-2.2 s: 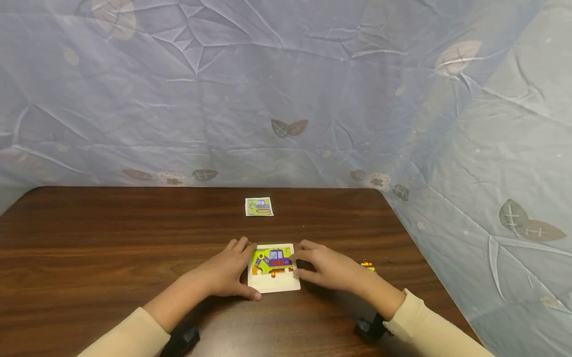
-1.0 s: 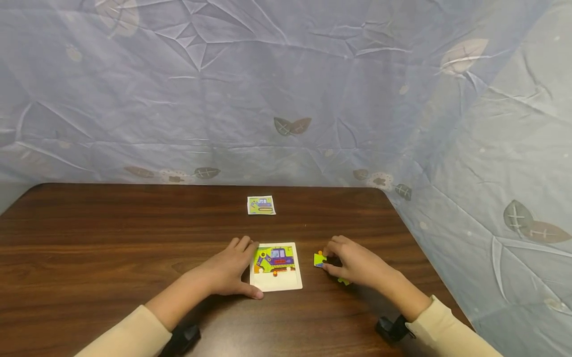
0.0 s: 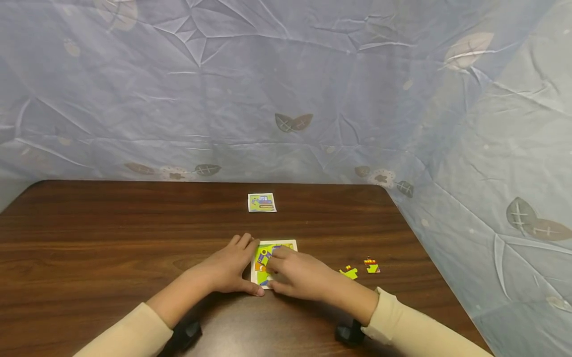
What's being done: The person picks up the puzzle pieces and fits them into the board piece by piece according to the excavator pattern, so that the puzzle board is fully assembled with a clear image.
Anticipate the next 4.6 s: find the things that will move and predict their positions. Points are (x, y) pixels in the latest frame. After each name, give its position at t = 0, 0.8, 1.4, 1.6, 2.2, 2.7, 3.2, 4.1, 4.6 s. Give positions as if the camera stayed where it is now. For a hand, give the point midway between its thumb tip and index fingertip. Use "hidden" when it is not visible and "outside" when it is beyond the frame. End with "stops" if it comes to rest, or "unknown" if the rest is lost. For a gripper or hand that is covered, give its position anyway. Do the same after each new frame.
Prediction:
green puzzle piece with orange tab: (349, 273) (349, 273) (349, 273) (349, 273) (349, 272) (349, 274) (343, 273) (288, 277) (276, 275)
right hand: (269, 279) (267, 280) (267, 281) (269, 281) (342, 270) (349, 275) (344, 276) (292, 278) (281, 277)

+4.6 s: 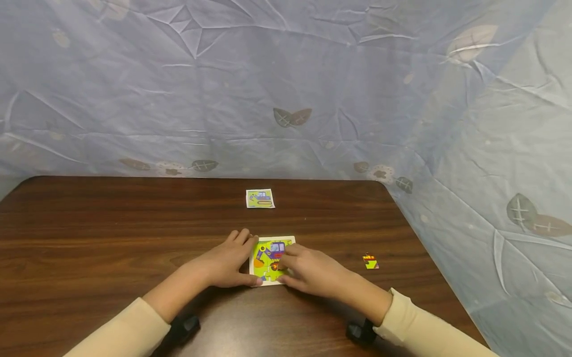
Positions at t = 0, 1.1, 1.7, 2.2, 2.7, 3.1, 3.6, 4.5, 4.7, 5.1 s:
green puzzle piece with red-orange stripe: (370, 262) (370, 262) (370, 262) (370, 262) (370, 262) (371, 261) (367, 260) (299, 270) (294, 270) (290, 270)
right hand: (279, 274) (277, 275) (277, 275) (291, 272) (349, 259) (371, 262) (367, 263) (302, 273) (297, 273) (293, 275)

